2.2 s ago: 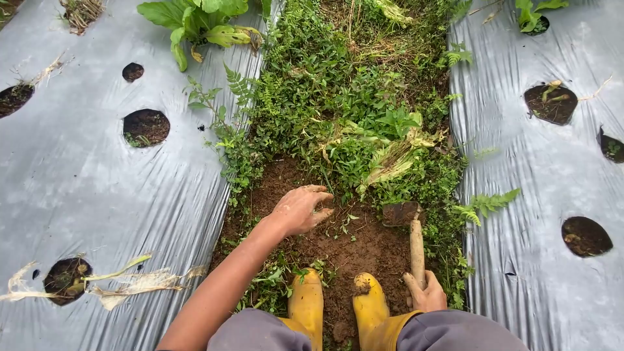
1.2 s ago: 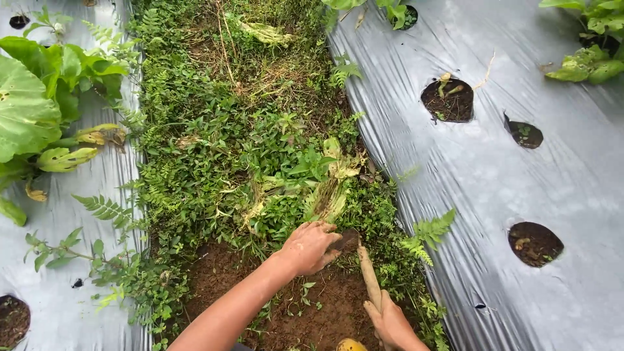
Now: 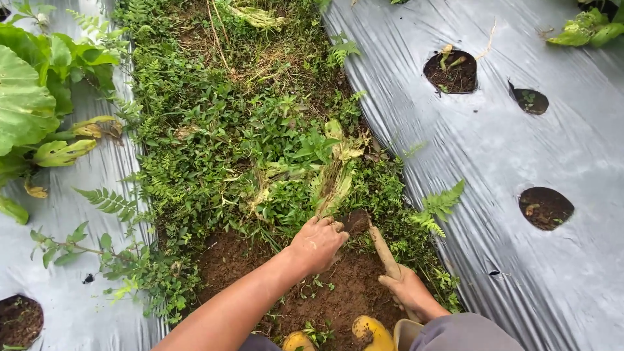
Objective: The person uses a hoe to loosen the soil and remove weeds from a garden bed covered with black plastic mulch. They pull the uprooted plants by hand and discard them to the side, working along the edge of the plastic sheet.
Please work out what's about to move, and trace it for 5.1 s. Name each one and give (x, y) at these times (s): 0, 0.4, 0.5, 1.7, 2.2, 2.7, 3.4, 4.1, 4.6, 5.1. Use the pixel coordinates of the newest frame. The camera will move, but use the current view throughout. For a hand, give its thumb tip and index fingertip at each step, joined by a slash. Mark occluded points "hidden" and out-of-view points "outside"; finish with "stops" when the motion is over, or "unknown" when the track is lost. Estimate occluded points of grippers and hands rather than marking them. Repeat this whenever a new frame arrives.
small hoe with wooden handle: (383, 253) (439, 220) (465, 218) (389, 318) stops
small leafy weed: hidden hidden hidden (453, 297) (442, 305) (429, 324) (398, 307) hidden hidden hidden
left hand: (336, 256)/(346, 235) (344, 266)/(367, 255) (348, 261)/(376, 258) (427, 308)/(464, 291) (425, 320)/(439, 303) (418, 302)/(431, 289) (413, 291)/(419, 282) (402, 282)/(409, 261) (401, 281)/(406, 262) (396, 264)/(401, 245)
right hand: (381, 278)/(385, 267) (443, 264)/(456, 265) (470, 266)/(486, 269) (456, 310)/(451, 313) (454, 312)/(449, 311) (438, 331)/(431, 323) (379, 319)/(399, 310) (397, 295)/(388, 309) (438, 274)/(428, 283) (429, 246)/(408, 248)

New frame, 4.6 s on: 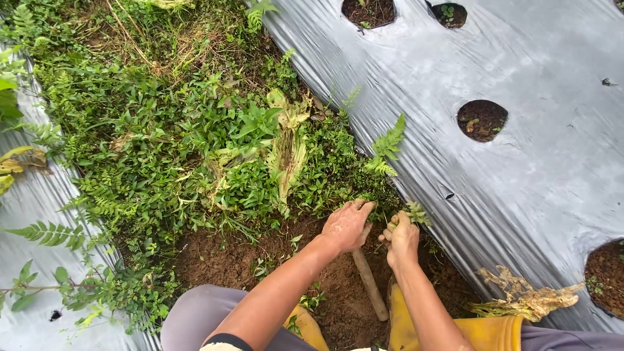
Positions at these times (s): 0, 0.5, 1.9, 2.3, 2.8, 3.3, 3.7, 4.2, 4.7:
small hoe with wooden handle: (361, 263) (361, 263) (361, 263) (361, 263) (361, 263) (354, 256) (357, 253) (377, 233) (371, 223)
green fern sprig: (386, 149) (386, 149) (365, 172) (354, 230) (297, 207) (303, 215) (303, 215) hidden hidden
left hand: (370, 229)/(372, 210) (361, 214)/(363, 195) (342, 218)/(342, 196) (343, 223)/(346, 205) (290, 205)/(293, 198) (294, 206)/(291, 190) (304, 214)/(303, 202) (337, 210)/(338, 204) (340, 222)/(341, 214)
right hand: (404, 213)/(395, 224) (387, 189)/(370, 196) (379, 190)/(381, 185) (353, 242)/(350, 251) (303, 229)/(299, 194) (355, 275)/(369, 269) (352, 282)/(359, 284) (371, 259)/(386, 253) (370, 250)/(380, 251)

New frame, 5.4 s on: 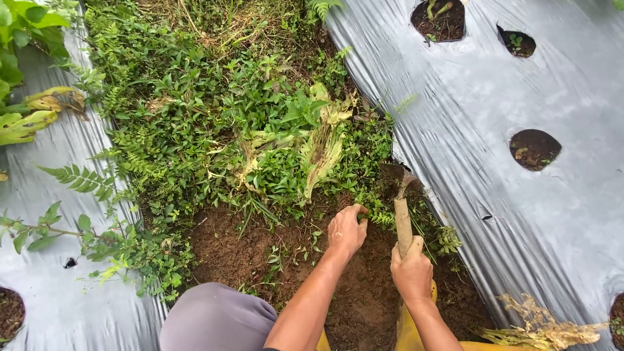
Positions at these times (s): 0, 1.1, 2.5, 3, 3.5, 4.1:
small hoe with wooden handle: (403, 219) (404, 257) (391, 242) (380, 260) (380, 270) (397, 263)
left hand: (364, 220)/(366, 212) (359, 223)/(360, 213) (349, 225)/(351, 214) (351, 232)/(353, 216) (350, 227)/(337, 221) (356, 250)/(351, 228)
right hand: (395, 247)/(409, 248) (383, 277)/(388, 284) (370, 260)/(374, 264) (357, 281)/(361, 283) (354, 291)/(360, 295) (376, 281)/(379, 286)

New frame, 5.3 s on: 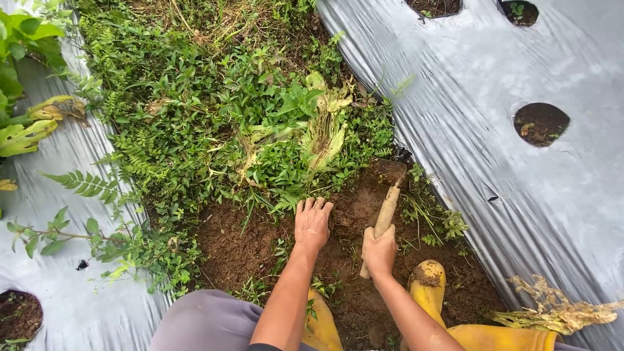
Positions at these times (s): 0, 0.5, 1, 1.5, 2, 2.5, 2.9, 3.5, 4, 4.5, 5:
small hoe with wooden handle: (388, 209) (385, 196) (387, 182) (384, 175) (378, 168) (381, 190) (383, 188) (378, 161) (375, 174) (375, 159) (374, 160)
left hand: (321, 227)/(329, 216) (320, 225)/(330, 213) (323, 223)/(333, 211) (324, 223)/(333, 211) (326, 223)/(333, 210) (321, 219)/(334, 200) (325, 220)/(334, 208) stops
right hand: (371, 231)/(373, 231) (369, 221)/(373, 223) (384, 208)/(393, 205) (384, 203)/(392, 198) (380, 195)/(387, 191) (375, 220)/(383, 217) (379, 216)/(387, 212) (378, 189)/(389, 179) (368, 202)/(378, 199) (372, 188)/(380, 185) (362, 189)/(372, 186)

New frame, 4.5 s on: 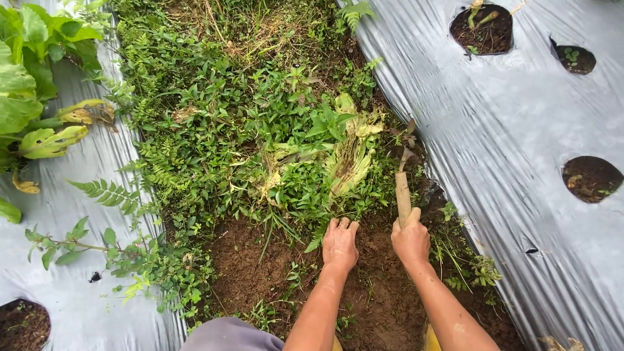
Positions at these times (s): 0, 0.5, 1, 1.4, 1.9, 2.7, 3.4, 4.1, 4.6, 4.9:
small hoe with wooden handle: (403, 192) (401, 192) (400, 193) (416, 200) (406, 232) (413, 195) (405, 204) (392, 268) (425, 224) (406, 241)
left hand: (346, 246)/(356, 236) (347, 247)/(355, 236) (346, 246)/(356, 235) (346, 247)/(356, 235) (370, 223)/(353, 222) (370, 211)/(364, 191) (360, 204)/(363, 201) (346, 222)/(369, 222) (349, 237)/(358, 232) (340, 233)/(361, 230)
right hand: (397, 222)/(406, 220) (387, 222)/(397, 219) (385, 221)/(389, 222) (398, 227)/(403, 229) (393, 261)/(398, 260) (398, 228)/(403, 230) (393, 241)/(398, 245) (367, 299)/(370, 300) (400, 262)/(407, 260) (392, 277)/(397, 275)

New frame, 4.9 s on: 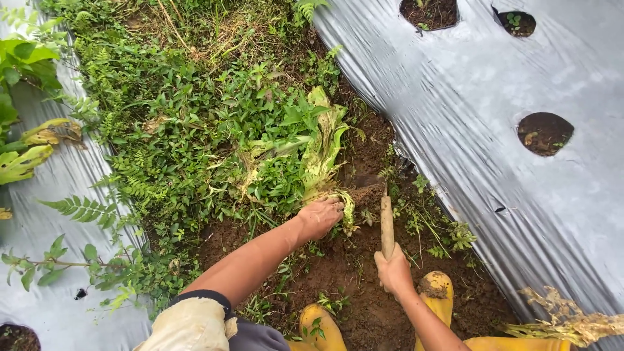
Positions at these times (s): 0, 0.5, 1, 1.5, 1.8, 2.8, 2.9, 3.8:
small hoe with wooden handle: (387, 217) (372, 246) (377, 214) (360, 217) (362, 241) (398, 232) (395, 233) (335, 232)
pale green stalk piece: (331, 197) (321, 204) (302, 211) (290, 223) (279, 244) (292, 220) (287, 221) (222, 233)
left hand: (323, 219)/(344, 213) (311, 229)/(329, 223) (292, 244)/(312, 242) (283, 256)/(294, 253) (272, 273)/(266, 270) (314, 253)/(331, 235) (308, 247)/(324, 237) (249, 243)/(265, 241)
right hand: (377, 253)/(382, 251) (354, 281)/(357, 276) (360, 249)/(364, 250) (351, 255)/(356, 252) (353, 281)/(358, 281) (380, 268)/(388, 272) (379, 270)/(384, 273) (328, 271)/(333, 271)

